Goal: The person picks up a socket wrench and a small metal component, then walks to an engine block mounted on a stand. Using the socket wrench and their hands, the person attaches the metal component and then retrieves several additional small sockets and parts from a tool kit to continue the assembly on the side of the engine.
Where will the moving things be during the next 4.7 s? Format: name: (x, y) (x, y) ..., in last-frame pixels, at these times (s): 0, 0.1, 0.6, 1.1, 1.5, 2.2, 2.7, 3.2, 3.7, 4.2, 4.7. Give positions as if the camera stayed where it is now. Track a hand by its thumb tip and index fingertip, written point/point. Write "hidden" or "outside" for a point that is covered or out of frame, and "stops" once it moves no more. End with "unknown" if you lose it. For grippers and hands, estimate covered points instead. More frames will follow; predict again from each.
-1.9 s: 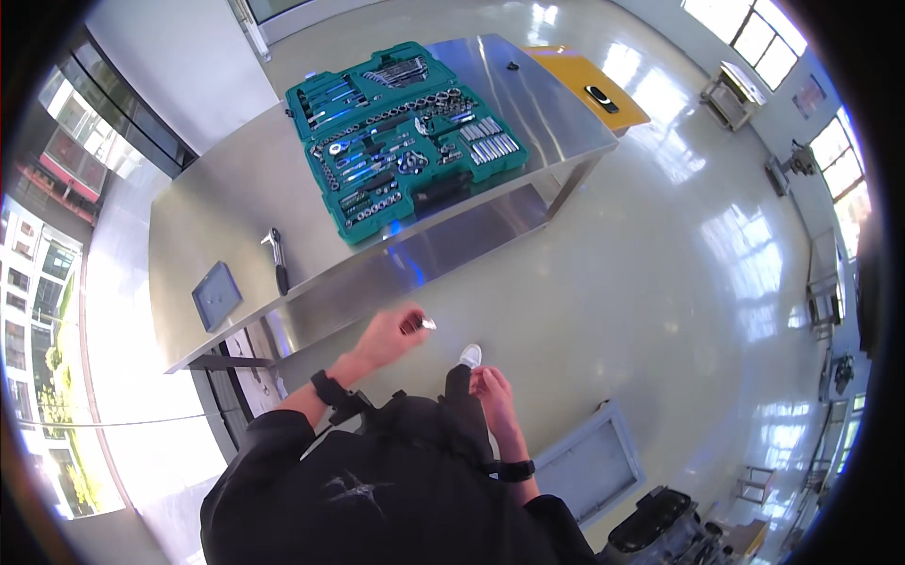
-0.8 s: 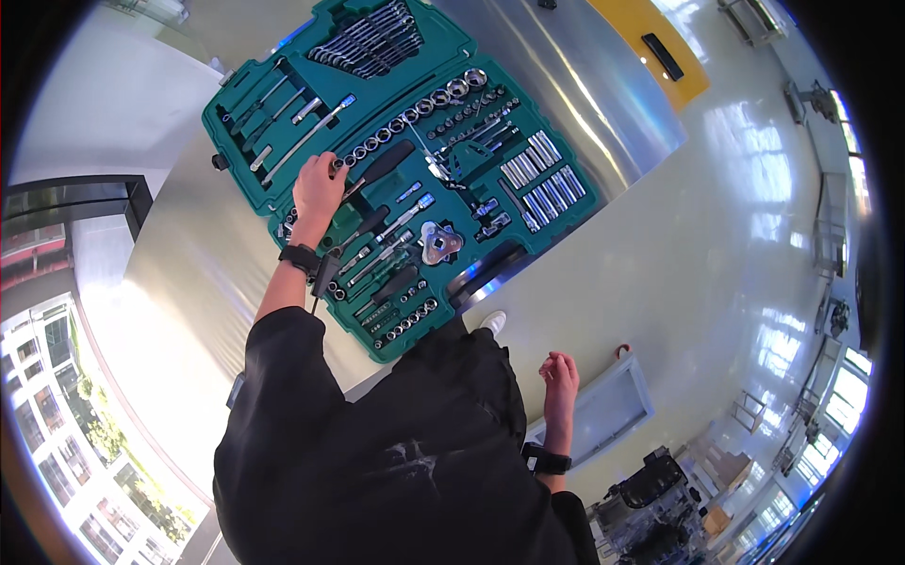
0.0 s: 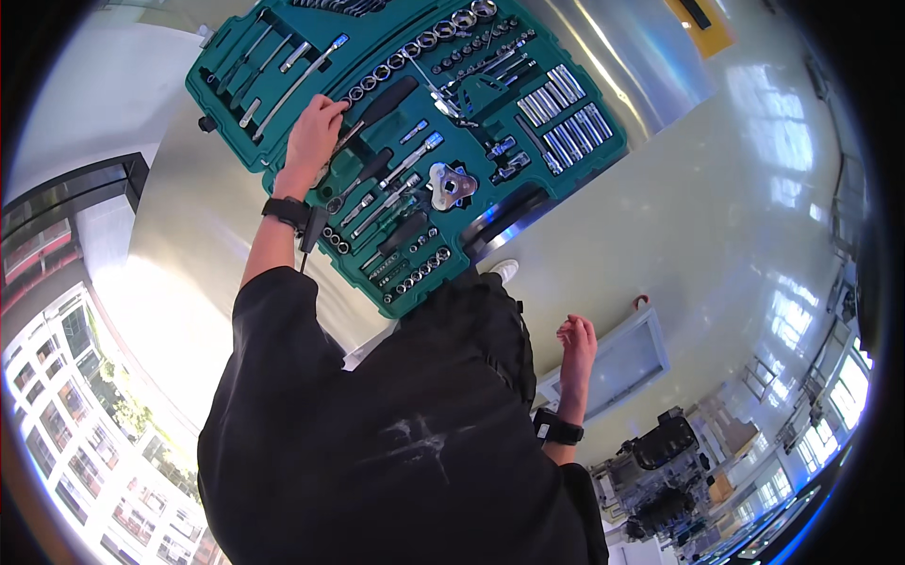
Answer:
chrome socket: hidden hidden hidden (478, 282) (535, 437) (500, 495) (516, 508) (541, 498) (547, 492) stops
left hand: (342, 116)/(344, 104) (342, 114)/(344, 104) (331, 92)/(330, 86) (475, 264)/(480, 267) (544, 435)/(538, 434) (498, 497)/(500, 492) (513, 509)/(517, 504) (541, 508)/(539, 505) (546, 503)/(543, 501) unknown
right hand: (579, 321)/(570, 316) (578, 325)/(570, 320) (573, 366)/(567, 361) (557, 378)/(551, 372) (546, 438)/(544, 432) (496, 486)/(502, 482) (511, 511)/(517, 505) (539, 499)/(542, 497) (546, 494)/(548, 491) stops

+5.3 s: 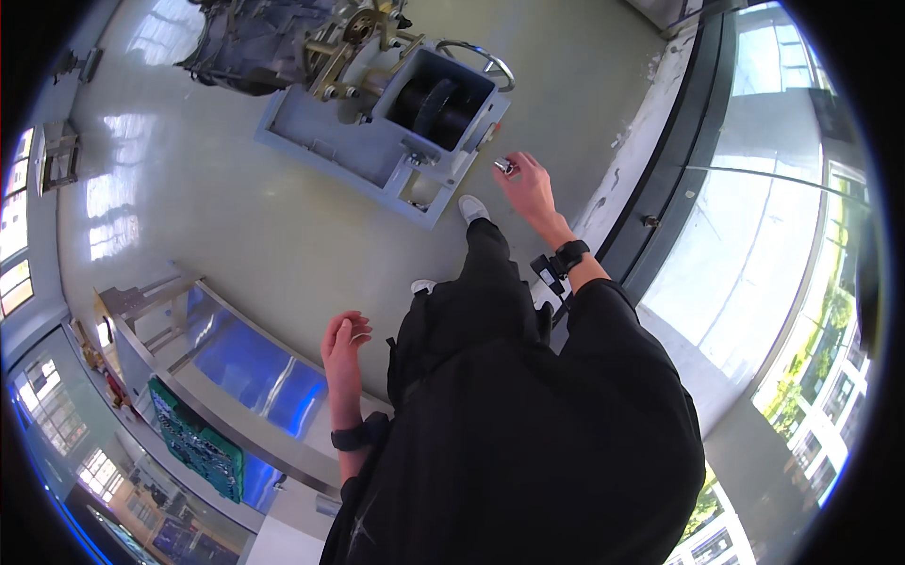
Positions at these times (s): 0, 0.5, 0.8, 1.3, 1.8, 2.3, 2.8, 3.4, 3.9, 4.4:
chrome socket: (503, 165) (340, 307) (292, 336) (236, 351) (226, 373) (221, 421) (218, 432) (224, 437) (255, 477) (264, 481)
ratchet wrench with black handle: (285, 477) (285, 477) (285, 477) (285, 477) (285, 477) (289, 471) (302, 484) (299, 488) (272, 494) (273, 507)
small slim chrome socket: (283, 490) (283, 490) (283, 490) (283, 490) (283, 490) (282, 488) (277, 486) (268, 476) stops
left hand: (346, 318)/(357, 312) (316, 406)/(322, 397) (313, 418)/(315, 410) (324, 453)/(329, 452) (283, 473)/(286, 482) (281, 475)/(280, 476) (280, 473)/(276, 471) (284, 480)/(282, 479) (269, 494)/(266, 492) (273, 511)/(271, 505)
right hand: (498, 168)/(506, 161) (330, 313)/(347, 308) (292, 345)/(295, 337) (242, 359)/(242, 353) (234, 380)/(233, 374) (226, 424)/(226, 422) (225, 436)/(221, 432) (231, 442)/(226, 436) (255, 479)/(258, 479) (261, 480)/(263, 478)

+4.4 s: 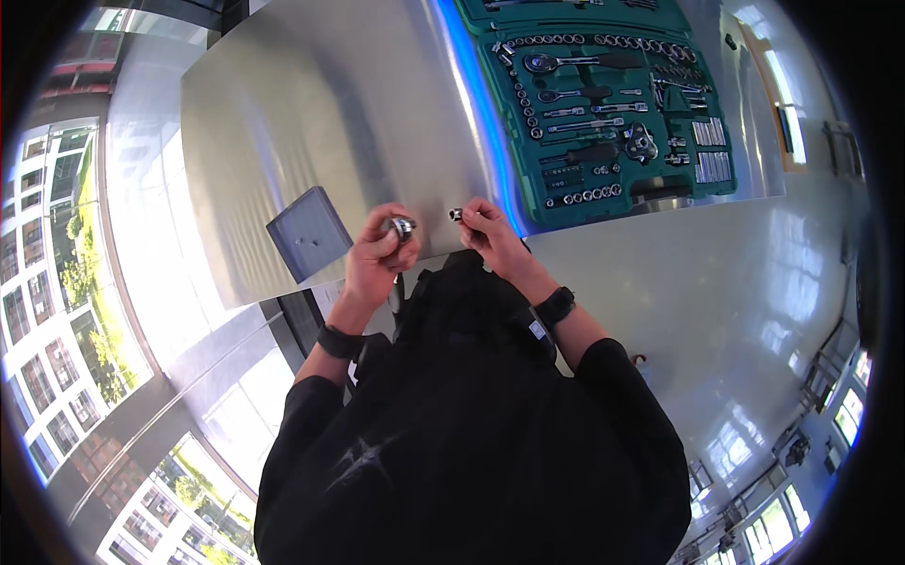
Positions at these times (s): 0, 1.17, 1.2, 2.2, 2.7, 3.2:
chrome socket: (457, 215) (531, 259) (532, 269) (506, 460) (446, 497) (438, 531)
ratchet wrench with black handle: (400, 240) (475, 260) (486, 268) (500, 455) (440, 481) (440, 520)
left hand: (392, 228)/(404, 211) (467, 250)/(477, 244) (482, 260)/(492, 253) (509, 463)/(511, 453) (445, 490)/(450, 482) (450, 529)/(448, 523)
right hand: (465, 208)/(464, 218) (543, 254)/(520, 253) (552, 264)/(529, 261) (495, 459)/(510, 454) (441, 497)/(451, 494) (436, 533)/(445, 530)

